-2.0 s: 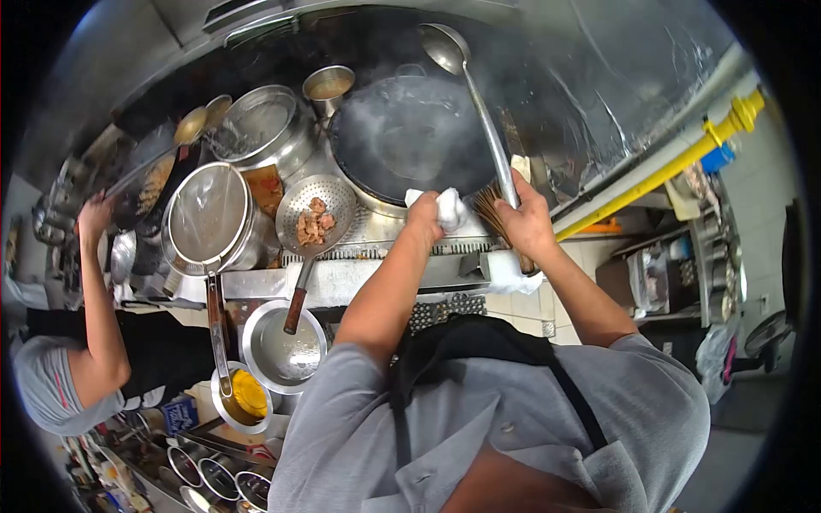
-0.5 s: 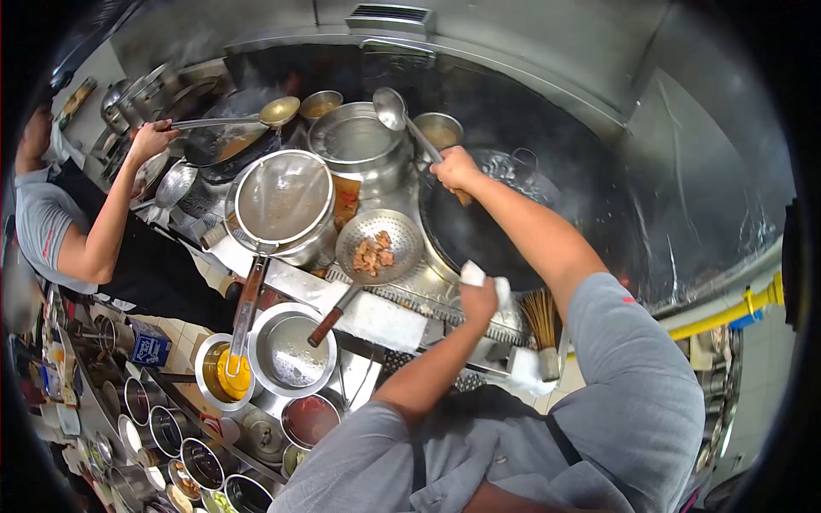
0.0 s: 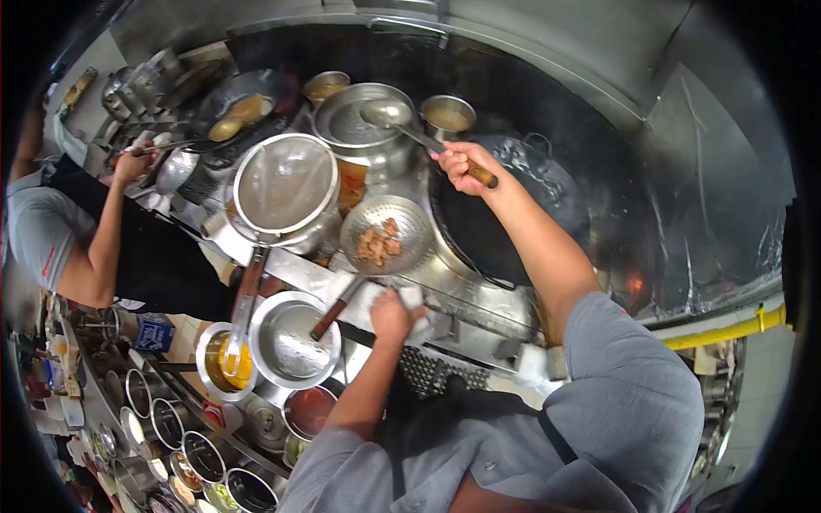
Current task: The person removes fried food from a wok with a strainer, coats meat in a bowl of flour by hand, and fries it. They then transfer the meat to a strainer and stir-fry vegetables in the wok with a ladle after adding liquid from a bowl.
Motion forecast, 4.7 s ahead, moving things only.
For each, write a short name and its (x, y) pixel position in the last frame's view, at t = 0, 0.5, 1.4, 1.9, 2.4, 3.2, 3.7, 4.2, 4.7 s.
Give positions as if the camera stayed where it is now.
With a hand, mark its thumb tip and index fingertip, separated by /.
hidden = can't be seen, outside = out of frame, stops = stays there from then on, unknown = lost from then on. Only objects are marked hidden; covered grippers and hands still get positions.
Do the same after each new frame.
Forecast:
long steel ladle: (423, 140) (545, 242) hidden hidden hidden (540, 267) stops
left hand: (419, 305)/(397, 298) (489, 374)/(492, 373) outside unknown
right hand: (447, 141)/(441, 151) (577, 265)/(580, 275) (514, 328)/(518, 293) (364, 416)/(332, 395) (449, 382)/(426, 357) (472, 424)/(467, 396) (466, 451)/(465, 431) (452, 440)/(438, 414) (403, 451)/(397, 423)

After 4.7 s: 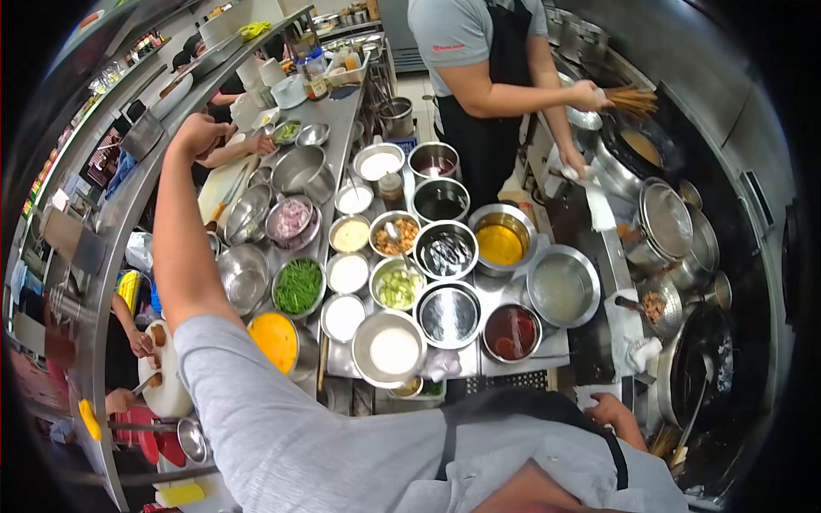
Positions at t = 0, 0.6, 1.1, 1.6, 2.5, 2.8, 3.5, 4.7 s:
long steel ladle: (697, 408) (697, 408) (697, 408) (697, 408) (690, 429) (703, 423) hidden hidden
small steel bowl: (286, 132) (246, 136) (222, 172) (258, 170) (719, 328) (734, 303) (417, 140) (199, 402)
sliced green peppers: (287, 131) (247, 135) (253, 156) (258, 175) (701, 331) (697, 366) stops
left hand: (221, 121)/(218, 124) (246, 155)/(253, 169) (233, 176)/(227, 185) (242, 188)/(250, 187) (723, 337)/(730, 325) (740, 319)/(741, 304) (374, 168)/(376, 165) (210, 419)/(210, 422)
right hand: (586, 411)/(593, 394) (590, 413)/(598, 403) (617, 426)/(616, 432) (597, 437)/(598, 443) (678, 453)/(675, 454) (684, 452)/(679, 452) (701, 391)/(721, 383) (612, 320)/(614, 292)

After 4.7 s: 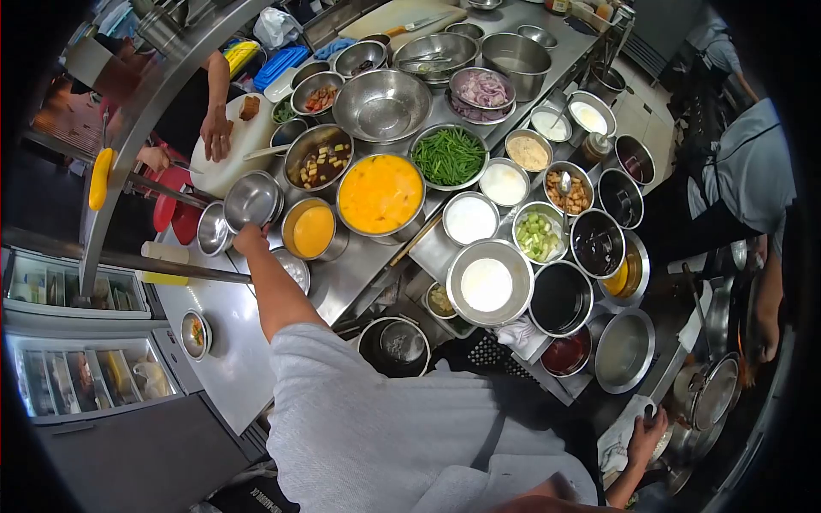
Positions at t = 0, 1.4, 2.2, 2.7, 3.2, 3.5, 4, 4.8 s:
small steel bowl: (253, 201) hidden (264, 216) stops
steel tin of white seasoning: hidden outside (628, 456) (621, 497) (616, 506) outside (616, 498) (613, 415)
small metal spoon: hidden hidden (676, 420) outside outside outside outside (655, 436)
left hand: (250, 221)/(247, 223) outside (600, 467)/(613, 453) (597, 503)/(612, 496) (592, 511)/(609, 505) outside/(609, 512) (595, 503)/(610, 495) (582, 439)/(584, 424)
right hand: (640, 422)/(660, 406) (591, 473)/(607, 468) (666, 437)/(671, 422) outside outside outside outside (646, 436)/(643, 426)

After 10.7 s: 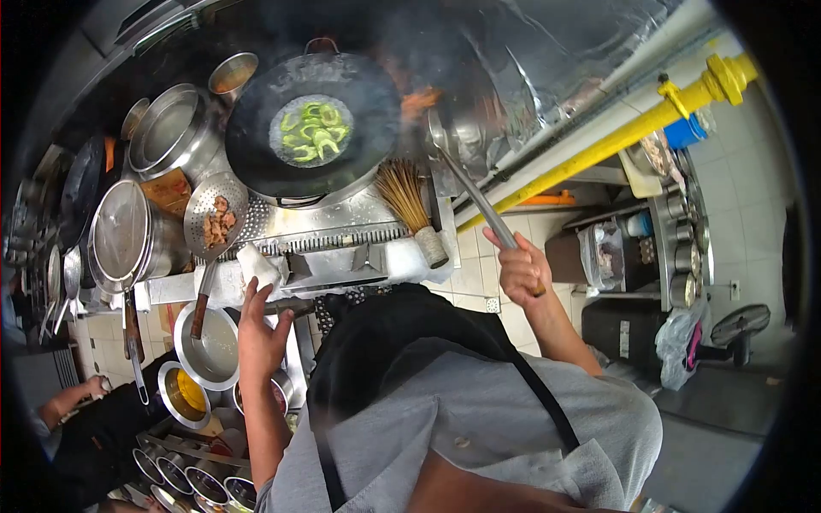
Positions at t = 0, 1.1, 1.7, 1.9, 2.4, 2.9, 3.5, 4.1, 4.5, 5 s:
long steel ladle: (477, 199) (329, 167) (355, 148) (362, 167) (343, 124) (377, 116) (351, 146) (364, 150) (351, 132) (371, 122)
white folded cloth: (259, 267) (254, 271) (298, 421) (333, 428) (357, 456) (341, 480) (341, 470) (350, 456) stops
sliced green peppers: (313, 131) (292, 148) (298, 146) (281, 168) (313, 114) (309, 132) (301, 140) (304, 152) (302, 130) (312, 134)
left hand: (285, 314)/(267, 288) (256, 281)/(247, 278) (281, 422)/(281, 397) (313, 429)/(316, 406) (345, 461)/(333, 442) (335, 480)/(327, 469) (334, 470)/(332, 460) (343, 454)/(340, 445) (347, 450)/(347, 443) (341, 452)/(338, 443)
right hand: (521, 235)/(489, 230) (388, 220)/(377, 192) (414, 204)/(405, 182) (432, 211)/(419, 184) (399, 164)/(386, 145) (405, 170)/(401, 149) (408, 198)/(395, 176) (424, 197)/(411, 172) (405, 168)/(395, 149) (424, 175)/(411, 150)

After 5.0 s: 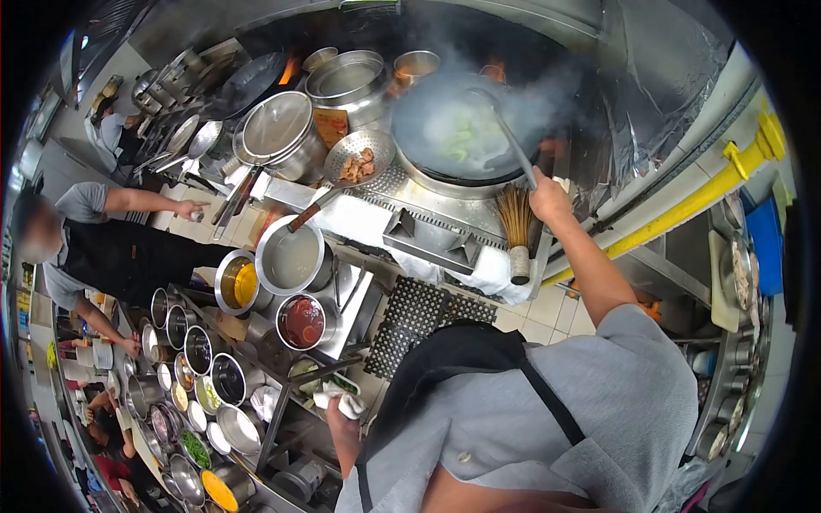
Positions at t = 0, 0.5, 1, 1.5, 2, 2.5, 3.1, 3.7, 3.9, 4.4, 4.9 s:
long steel ladle: (512, 141) (473, 167) stops
white folded cloth: (341, 401) (323, 381) (309, 438) (302, 449) (327, 443) (274, 364) (243, 163) (255, 181) (258, 177) (255, 178) (236, 192)
left hand: (337, 394)/(340, 387) (319, 390)/(314, 374) (296, 450)/(296, 434) (296, 448)/(302, 438) (321, 433)/(326, 430) (266, 352)/(277, 345) (250, 156)/(244, 169) (247, 167)/(261, 169) (254, 166)/(262, 165) (252, 168)/(258, 170) (229, 177)/(245, 179)
right hand: (537, 192)/(534, 170) (343, 377)/(331, 336) (305, 431)/(303, 421) (299, 459)/(295, 452) (346, 390)/(344, 373) (446, 353)/(456, 344) (376, 248)/(369, 242) (365, 242)/(360, 234) (350, 245)/(347, 237) (329, 249)/(330, 238) (329, 248)/(330, 238)

